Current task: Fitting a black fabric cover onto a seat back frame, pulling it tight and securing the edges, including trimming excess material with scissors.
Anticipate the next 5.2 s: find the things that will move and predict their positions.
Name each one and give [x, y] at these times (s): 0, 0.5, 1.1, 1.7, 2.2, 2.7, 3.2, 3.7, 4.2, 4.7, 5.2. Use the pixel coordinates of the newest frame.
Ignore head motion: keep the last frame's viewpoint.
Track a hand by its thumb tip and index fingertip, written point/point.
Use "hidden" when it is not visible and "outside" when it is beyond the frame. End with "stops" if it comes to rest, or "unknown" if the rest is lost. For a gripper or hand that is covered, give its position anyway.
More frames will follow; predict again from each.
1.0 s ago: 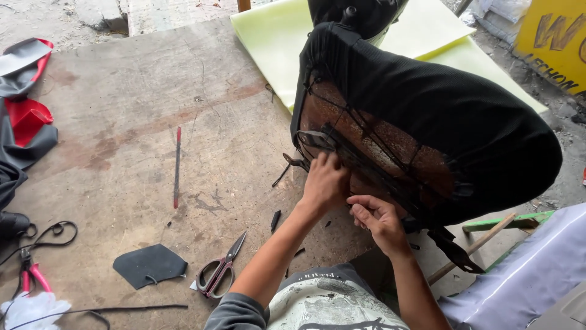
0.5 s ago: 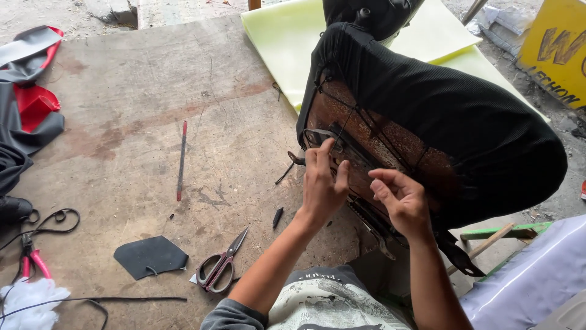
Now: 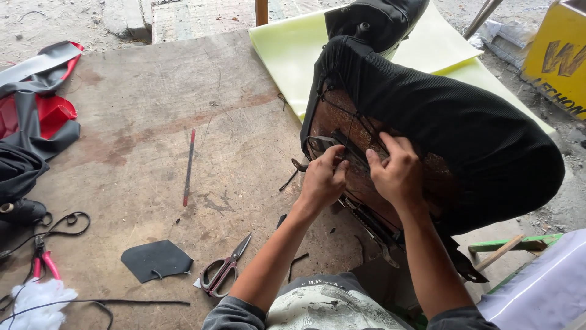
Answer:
car seat with black fabric cover: [430, 147] [429, 143] [429, 147] [429, 142] [439, 140] [443, 144] [441, 141] [441, 146] [428, 146] [415, 151] [415, 151]
left hand: [349, 162]/[346, 149] [356, 179]/[358, 174] [351, 186]/[339, 198] [332, 174]/[332, 177] [348, 109]/[355, 105] [347, 113]/[351, 111] [348, 120]/[356, 110] [410, 99]/[410, 103] [571, 318]/outside [230, 260]/[218, 252] [231, 274]/[222, 267]
right hand: [371, 152]/[382, 135] [368, 153]/[378, 137] [375, 86]/[395, 57] [376, 60]/[394, 74] [380, 54]/[391, 57] [431, 11]/[419, 29] [421, 16]/[413, 33] [403, 39]/[404, 36] [400, 48]/[401, 36] [364, 128]/[352, 103] [342, 107]/[344, 103]

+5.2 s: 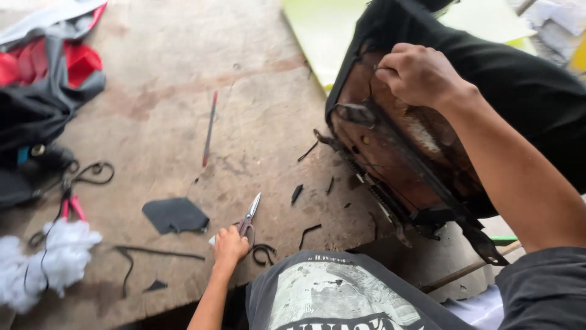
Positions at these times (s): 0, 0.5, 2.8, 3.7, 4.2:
car seat with black fabric cover: [458, 119] [458, 119] [384, 178] [280, 200] [296, 205]
scissors with maroon and grey handles: [246, 223] [334, 133] [158, 241] stops
left hand: [245, 238]/[236, 231] [333, 149]/[321, 137] outside [112, 137]/[81, 116] [269, 284]/[246, 248]
right hand: [380, 75]/[381, 72] [382, 70]/[383, 69] outside/[398, 279] [384, 269]/[391, 282] [390, 274]/[392, 268]

